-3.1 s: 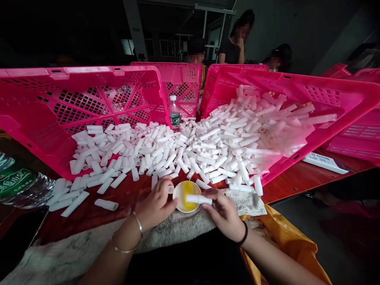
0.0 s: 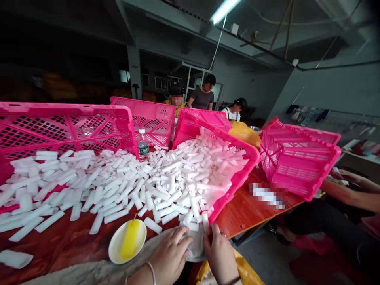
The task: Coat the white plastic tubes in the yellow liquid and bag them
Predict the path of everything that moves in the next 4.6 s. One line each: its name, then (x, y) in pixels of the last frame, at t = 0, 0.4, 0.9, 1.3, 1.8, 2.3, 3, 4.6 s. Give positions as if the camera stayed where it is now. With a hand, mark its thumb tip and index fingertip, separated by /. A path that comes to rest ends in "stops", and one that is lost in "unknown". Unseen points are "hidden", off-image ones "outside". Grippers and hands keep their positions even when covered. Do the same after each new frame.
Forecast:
small white bowl: (127, 242) (127, 242) (127, 242) (127, 242) (127, 242) (127, 242) (127, 242) (125, 255)
yellow sponge: (129, 239) (129, 239) (129, 239) (129, 239) (129, 239) (129, 239) (129, 239) (126, 255)
white plastic tube: hidden hidden hidden hidden hidden (184, 230) (140, 213) hidden
left hand: (183, 253)/(194, 244) (176, 243)/(185, 213) (176, 228)/(176, 208) (177, 238)/(176, 209) (179, 241)/(180, 210) (66, 281)/(86, 247) (66, 261)/(77, 246) outside/(118, 229)
right hand: (210, 233)/(208, 228) (190, 220)/(190, 204) (172, 189)/(178, 176) (163, 174)/(167, 164) (189, 230)/(183, 220) (178, 238)/(180, 229) (137, 216)/(138, 215) (125, 234)/(127, 233)

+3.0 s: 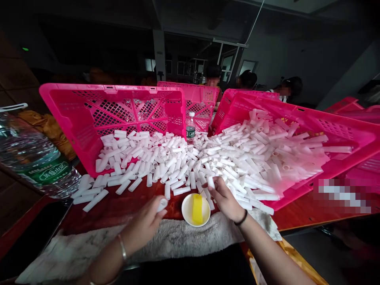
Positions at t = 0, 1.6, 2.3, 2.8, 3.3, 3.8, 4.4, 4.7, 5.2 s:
thin wooden stick: hidden hidden (206, 212) (201, 206) (196, 201) (198, 201) (201, 194) (205, 196) (200, 202)
white plastic tube: (211, 184) hidden (216, 225) (193, 197) (198, 195) (206, 189) (209, 187) (218, 193) (212, 202)
left hand: (163, 209)/(165, 201) (197, 237)/(189, 195) (197, 234)/(186, 192) (199, 235)/(185, 193) (198, 236)/(185, 192) stops
right hand: (210, 186)/(209, 185) (199, 199)/(198, 199) (213, 222)/(208, 216) (199, 197)/(197, 197) (200, 198)/(200, 200) (200, 197)/(200, 199) (208, 191)/(204, 193) (214, 195)/(208, 196) (215, 206)/(204, 204)

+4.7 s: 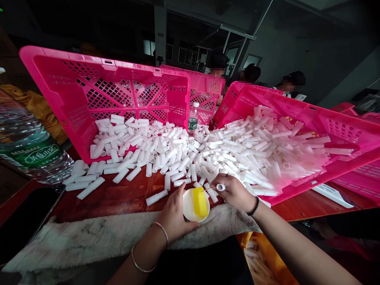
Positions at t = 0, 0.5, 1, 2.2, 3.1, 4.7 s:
thin wooden stick: (206, 189) (202, 195) (209, 200) (199, 209) (204, 208) hidden
white plastic tube: (221, 187) (214, 195) (219, 206) (210, 229) (219, 220) (228, 202)
left hand: (197, 225)/(185, 183) (196, 225)/(183, 183) (196, 224)/(184, 183) (198, 224)/(184, 184) (198, 226)/(185, 183) (104, 186)/(101, 186)
right hand: (217, 188)/(210, 189) (217, 199)/(207, 196) (218, 207)/(210, 205) (210, 219)/(203, 215) (217, 215)/(209, 212) (229, 209)/(222, 197)

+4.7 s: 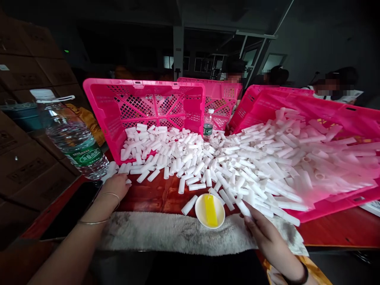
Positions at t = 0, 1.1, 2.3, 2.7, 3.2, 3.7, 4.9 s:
white plastic tube: (244, 209) (237, 212) (216, 199) (217, 199) (218, 198) (215, 202) (221, 200)
white plastic tube cap: (189, 205) (189, 205) (196, 208) (198, 202) (202, 200) (195, 209) (195, 205)
right hand: (245, 217)/(238, 204) (243, 222)/(236, 206) (222, 204)/(216, 189) (224, 202)/(217, 197) (226, 204)/(218, 197) (223, 208)/(217, 205) (230, 208)/(222, 201)

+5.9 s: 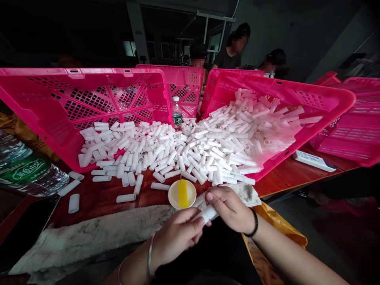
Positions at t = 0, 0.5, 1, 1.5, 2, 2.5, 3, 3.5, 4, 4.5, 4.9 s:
white plastic tube: (211, 211) (230, 222) (282, 254) hidden hidden hidden hidden hidden hidden hidden hidden
white plastic tube cap: (200, 219) (220, 237) hidden hidden hidden hidden hidden hidden hidden hidden hidden
white plastic tube: (160, 187) (160, 187) (160, 187) (160, 187) (160, 191) (189, 180) (188, 182) (187, 183) (188, 183) (194, 181) (201, 213)
white plastic tube cap: (126, 198) (126, 198) (126, 198) (126, 198) (123, 203) (169, 186) (171, 187) (170, 187) (170, 188) (170, 184) (192, 216)
left hand: (203, 216)/(207, 225) (227, 222)/(240, 240) (171, 235)/(182, 218) (140, 225)/(145, 210) (123, 207)/(129, 201) (181, 211)/(175, 183) (182, 209)/(176, 180) (182, 209)/(176, 180) (181, 208)/(175, 181) (171, 189)/(174, 183) (197, 216)/(196, 220)
right hand: (206, 197)/(209, 212) (227, 199)/(232, 219) unknown

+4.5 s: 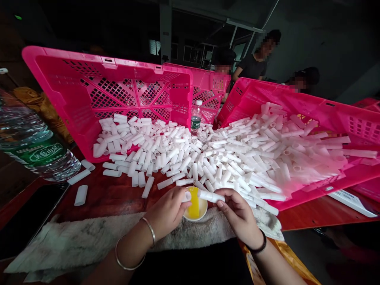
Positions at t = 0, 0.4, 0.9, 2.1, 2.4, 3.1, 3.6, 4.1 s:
white plastic tube: (211, 196) (221, 242) hidden hidden hidden hidden hidden hidden
white plastic tube cap: (186, 196) (213, 245) hidden hidden hidden hidden hidden hidden
white plastic tube cap: (148, 187) (148, 187) (148, 187) (183, 200) stops
left hand: (187, 202)/(190, 196) (219, 247)/(216, 250) (124, 204)/(132, 189) (193, 229)/(188, 189) stops
right hand: (219, 203)/(216, 196) (224, 231)/(222, 239) unknown

